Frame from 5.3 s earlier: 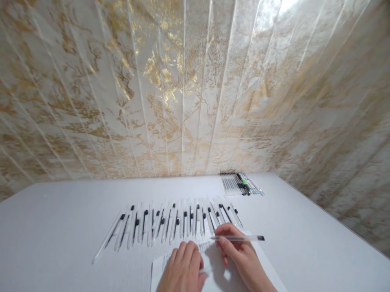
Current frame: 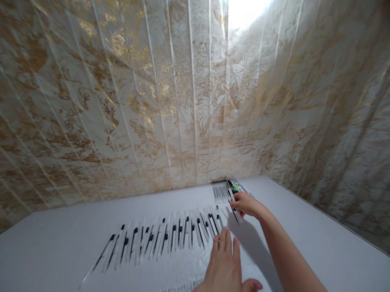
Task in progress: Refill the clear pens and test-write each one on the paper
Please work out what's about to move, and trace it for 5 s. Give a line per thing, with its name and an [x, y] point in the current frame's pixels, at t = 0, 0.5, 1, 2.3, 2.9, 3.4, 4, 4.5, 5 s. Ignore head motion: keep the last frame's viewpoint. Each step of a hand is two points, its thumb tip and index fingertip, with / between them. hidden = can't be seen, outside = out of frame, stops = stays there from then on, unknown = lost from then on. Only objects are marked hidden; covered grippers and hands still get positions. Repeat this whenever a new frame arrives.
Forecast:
clear pen barrel: [237, 210] [222, 221] [181, 251] [183, 229] [184, 221] [185, 221] [187, 221] [189, 225] [185, 218]
black ink refill: [234, 213] [217, 220] hidden [182, 219] [184, 217] hidden hidden [190, 232] hidden
black pen end cap: hidden hidden [176, 245] [179, 227] hidden hidden hidden hidden hidden
left hand: [266, 280]/[235, 238] [221, 237]/[218, 233] unknown
right hand: [227, 205]/[229, 206] [211, 210]/[215, 212] [168, 239]/[173, 240] [176, 217]/[176, 223] [178, 210]/[174, 217] [180, 211]/[176, 215] [182, 208]/[180, 217] [181, 207]/[178, 215] [180, 218]/[181, 222]

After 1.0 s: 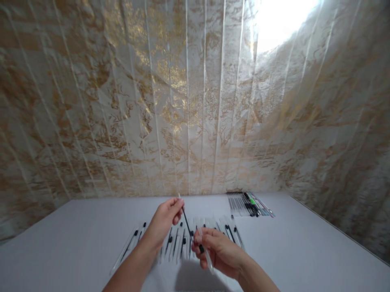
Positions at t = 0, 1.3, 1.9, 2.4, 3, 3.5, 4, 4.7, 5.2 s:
clear pen barrel: [207, 255] [210, 233] [211, 226] [212, 226] [214, 227] [217, 230] [210, 223] [209, 225] [209, 230]
black ink refill: hidden [209, 223] [211, 222] hidden hidden [218, 237] hidden hidden hidden
black pen end cap: [201, 248] [206, 231] hidden hidden hidden hidden hidden hidden [198, 211]
right hand: [194, 240]/[198, 243] [204, 220]/[202, 226] [206, 214]/[201, 220] [207, 215]/[202, 219] [210, 212]/[206, 221] [209, 212]/[204, 219] [205, 222]/[205, 227] [204, 222]/[206, 237] [204, 220]/[202, 239]

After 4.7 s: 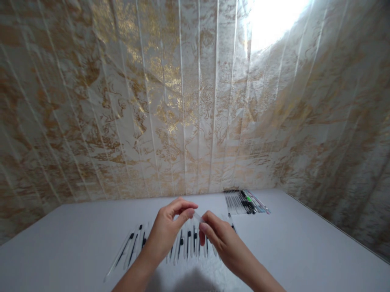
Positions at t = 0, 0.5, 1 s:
clear pen barrel: [205, 225] [206, 230] [209, 242]

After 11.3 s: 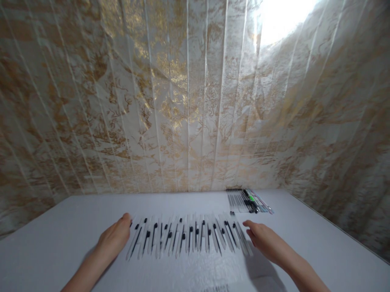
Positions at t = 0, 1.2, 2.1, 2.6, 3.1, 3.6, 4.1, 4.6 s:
clear pen barrel: [122, 239] hidden [197, 264] [204, 273] [211, 282] [203, 269] [205, 265] [205, 268]
black ink refill: hidden hidden [199, 256] [240, 236] [225, 256] hidden hidden hidden
black pen end cap: [130, 222] hidden [206, 255] [213, 276] outside [211, 258] [217, 252] [214, 261]
left hand: [125, 224]/[131, 227] [131, 214]/[133, 215] [206, 254]/[207, 257] unknown
right hand: [251, 232]/[243, 226] [250, 232]/[242, 229] [219, 232]/[210, 231] [249, 207]/[249, 218] [228, 224]/[230, 237] [215, 264]/[211, 262] [223, 254]/[212, 257] [218, 263]/[211, 270]

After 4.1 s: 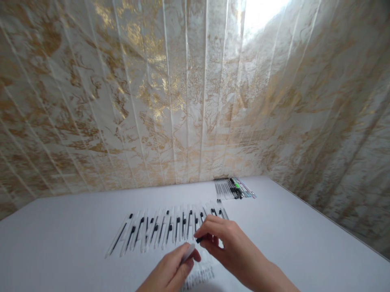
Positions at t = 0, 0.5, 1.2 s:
black pen end cap: [200, 239] [196, 249] [194, 247]
left hand: [196, 257]/[198, 265] [196, 260]/[200, 269] [187, 256]/[190, 264]
right hand: [206, 240]/[195, 244] [201, 249]/[194, 258] [192, 244]/[197, 252]

